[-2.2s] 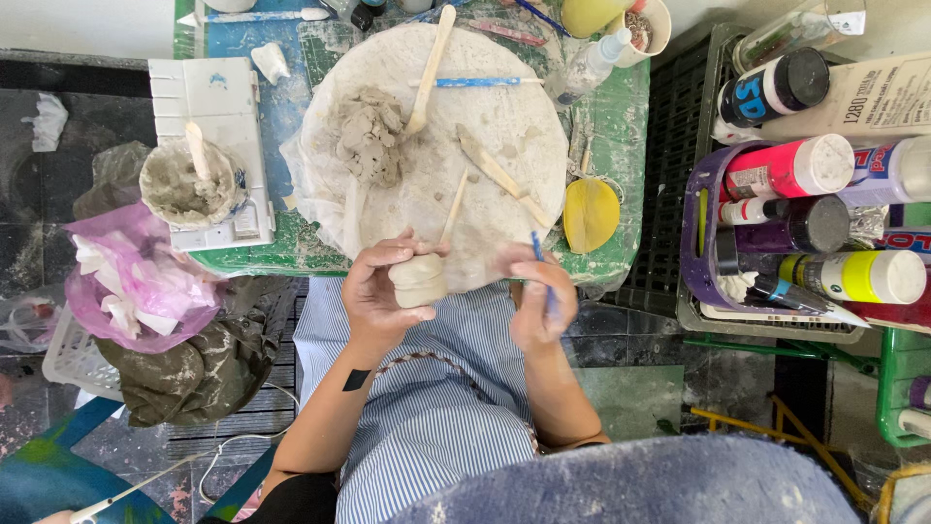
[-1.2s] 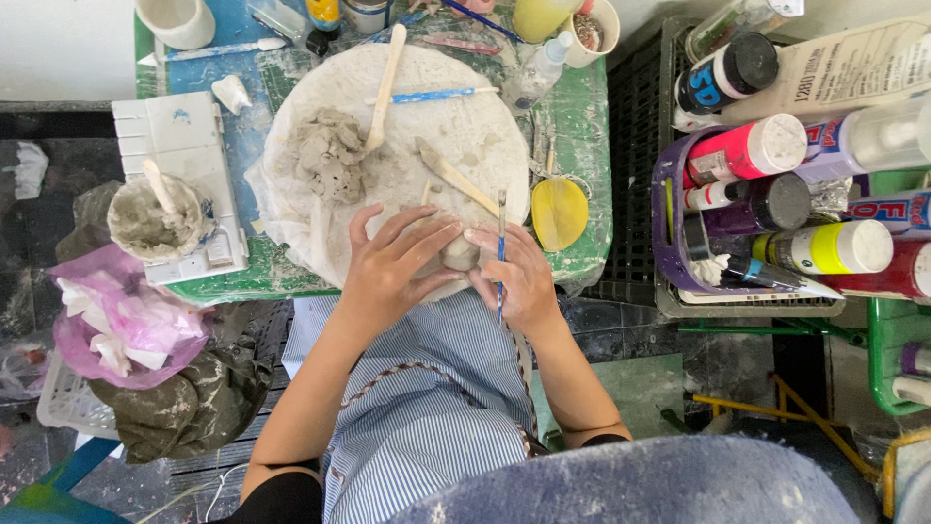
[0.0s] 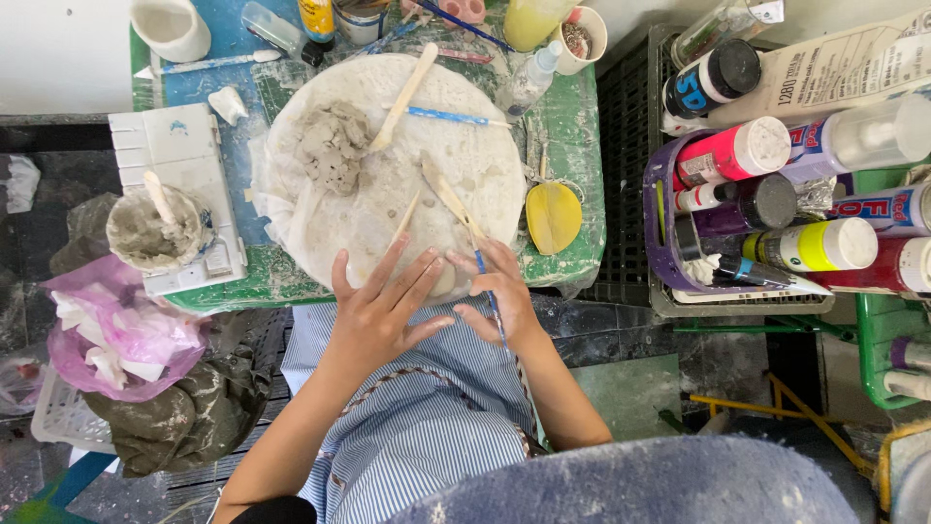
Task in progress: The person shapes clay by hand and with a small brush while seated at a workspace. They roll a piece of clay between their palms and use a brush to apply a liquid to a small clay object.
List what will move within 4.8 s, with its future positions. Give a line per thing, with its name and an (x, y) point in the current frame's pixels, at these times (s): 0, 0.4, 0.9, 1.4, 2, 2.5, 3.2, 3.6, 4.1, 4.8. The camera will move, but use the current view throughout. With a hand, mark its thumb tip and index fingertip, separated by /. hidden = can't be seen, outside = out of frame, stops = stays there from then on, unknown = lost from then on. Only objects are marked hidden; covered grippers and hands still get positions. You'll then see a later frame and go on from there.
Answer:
smooth rounded clay figure: (441, 278) (403, 281) stops
thin dark blue brush: (487, 288) (470, 282) (485, 205) (448, 192) stops
thin pointed wooden stick: (404, 221) (404, 221) (404, 221) (404, 221) (404, 221) (404, 221) (339, 223) (294, 189) (218, 179) (218, 179)
left hand: (450, 320)/(436, 263) (444, 332)/(422, 272) (444, 334)/(418, 268) (451, 349)/(430, 286) (324, 160)/(299, 119) (323, 141)/(308, 134) (358, 275)/(346, 241) (316, 231)/(305, 206) (410, 221)/(404, 213) (290, 177)/(291, 157)
right hand: (456, 303)/(477, 289) (446, 302)/(465, 290) (500, 204)/(483, 202) (479, 208)/(470, 191) (341, 147)/(331, 115) (359, 108)/(361, 99) (484, 233)/(480, 220) (470, 235)/(469, 221) (467, 231)/(471, 220) (400, 225)/(386, 204)

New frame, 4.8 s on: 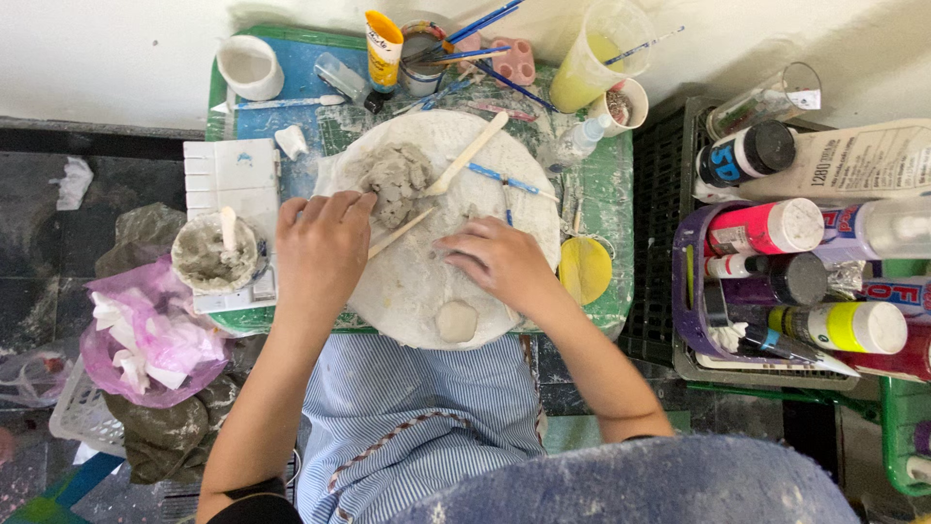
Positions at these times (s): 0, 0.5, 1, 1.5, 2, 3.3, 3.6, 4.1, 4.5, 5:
thin pointed wooden stick: (396, 236) (396, 236) (396, 236) (396, 236) (437, 217) (432, 229) stops
flat wooden modeling knife: (493, 266) (493, 266) (493, 266) (493, 266) (493, 266) (493, 266) (506, 243) hidden hidden hidden
left hand: (363, 217)/(367, 200) (392, 200)/(380, 167) (387, 192)/(381, 179) (389, 241)/(358, 198) (414, 248)/(403, 236) (396, 183)/(392, 177) (353, 200)/(348, 204) (377, 227)/(375, 205) (368, 209)/(360, 201) (355, 231)/(345, 195)
right hand: (452, 266)/(442, 247) (443, 189)/(442, 178) (426, 187)/(378, 134) (488, 286)/(511, 268) (513, 257)/(530, 243) (500, 278)/(514, 250) (513, 266)/(522, 247) (431, 198)/(427, 177) (396, 185)/(384, 171) (378, 209)/(358, 188)

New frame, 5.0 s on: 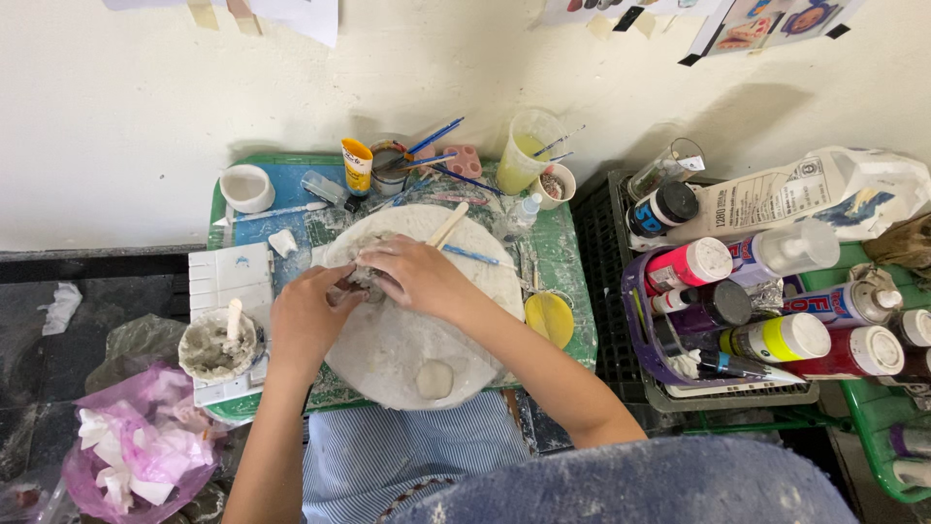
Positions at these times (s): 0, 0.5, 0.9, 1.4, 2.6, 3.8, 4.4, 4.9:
small pinch of clay: hidden hidden hidden hidden (512, 383) (516, 392) (522, 399) (486, 423)
left hand: (362, 300)/(352, 269) (370, 299)/(354, 274) (374, 319)/(347, 288) (476, 424)/(472, 401) (489, 410)/(471, 373) (476, 409)/(447, 372) (463, 409)/(444, 389) (484, 432)/(481, 420)
right hand: (382, 278)/(364, 261) (416, 240)/(406, 220) (540, 313)/(531, 299) (529, 380)/(522, 370) (530, 377)/(520, 366) (532, 375)/(519, 368) (546, 380)/(535, 371) (486, 430)/(485, 413)

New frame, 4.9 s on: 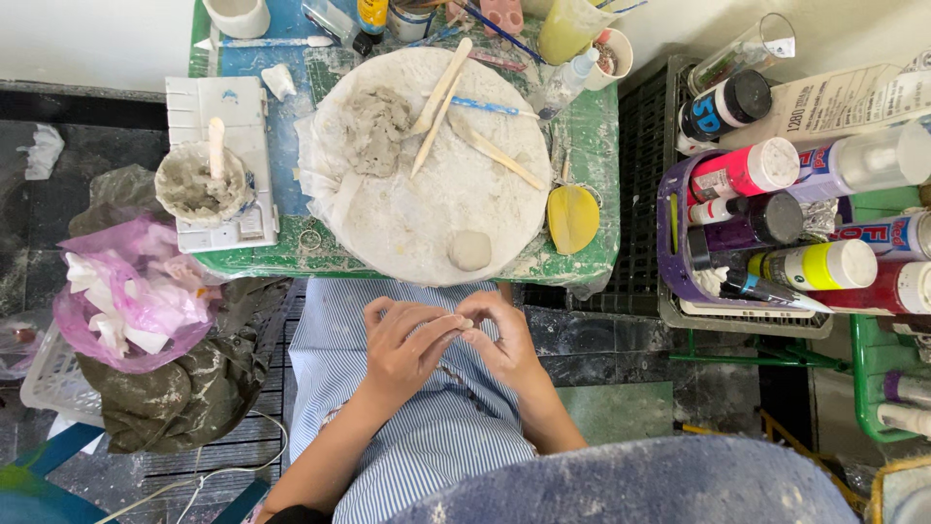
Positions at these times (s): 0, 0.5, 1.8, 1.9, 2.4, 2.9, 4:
small pinch of clay: (463, 322) (469, 320) hidden hidden (420, 317) (462, 333) hidden
left hand: (459, 331)/(456, 318) (446, 322)/(439, 310) (362, 261)/(404, 236) (362, 258)/(403, 235) (351, 270)/(418, 234) (358, 278)/(402, 255) (320, 281)/(399, 222)
right hand: (463, 329)/(465, 312) (480, 310)/(483, 305) (424, 330)/(428, 281) (433, 327)/(444, 270) (422, 335)/(421, 313) (449, 336)/(464, 320) (370, 392)/(361, 276)

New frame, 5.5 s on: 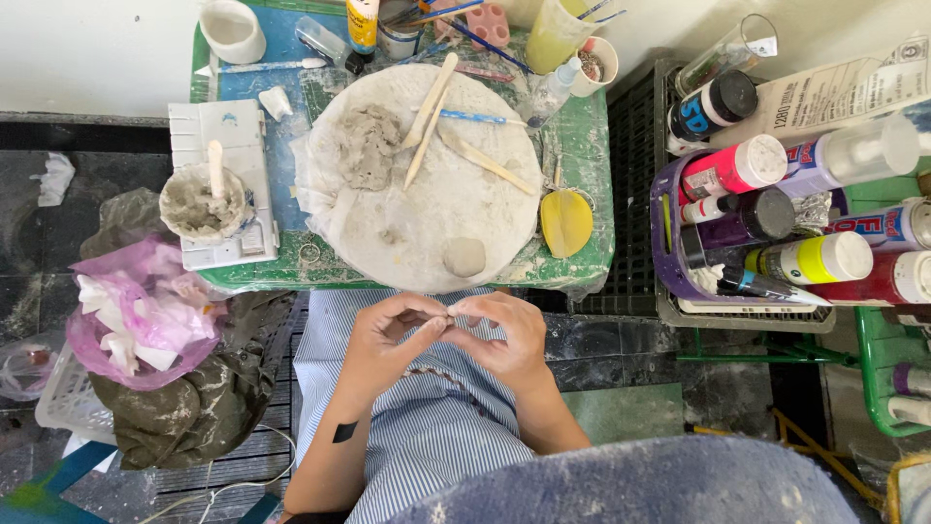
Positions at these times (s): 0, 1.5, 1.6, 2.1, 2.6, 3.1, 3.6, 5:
left hand: (439, 325)/(443, 314) (439, 334)/(430, 304) (444, 336)/(431, 309) (447, 341)/(438, 323) (458, 341)/(448, 327) (459, 342)/(449, 328) (447, 334)/(444, 324) (458, 344)/(451, 326)
right hand: (441, 332)/(464, 302) (452, 331)/(458, 317) (453, 330)/(459, 318) (454, 327)/(463, 315) (460, 329)/(467, 319) (456, 326)/(463, 316) (449, 332)/(460, 318) (463, 330)/(458, 328)

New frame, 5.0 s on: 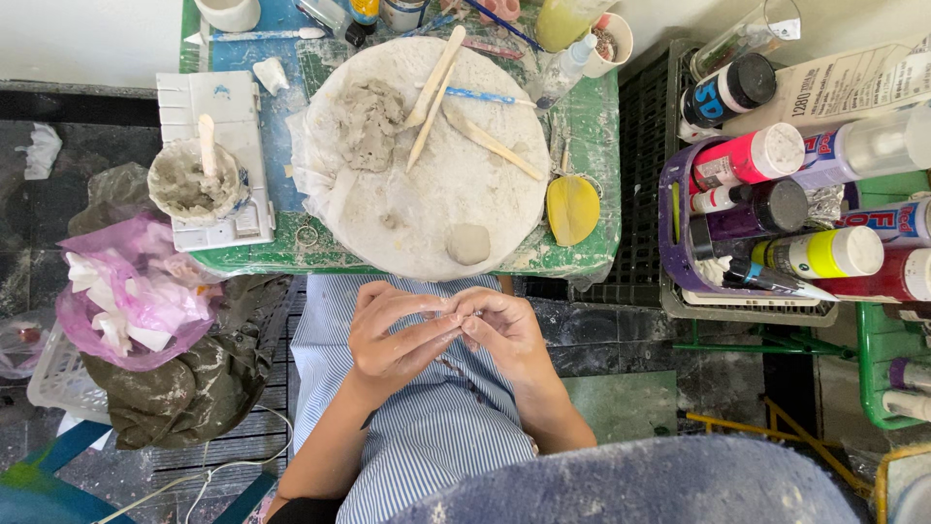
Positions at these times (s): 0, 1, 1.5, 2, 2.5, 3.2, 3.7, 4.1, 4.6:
small pinch of clay: (465, 319) (446, 314) (452, 320) (457, 317) (461, 318) (458, 320) (451, 324) stops
left hand: (462, 336)/(455, 318) (449, 325)/(435, 319) (453, 328)/(441, 325) (451, 324)/(448, 318) (449, 336)/(452, 320) (459, 333)/(448, 320) stops

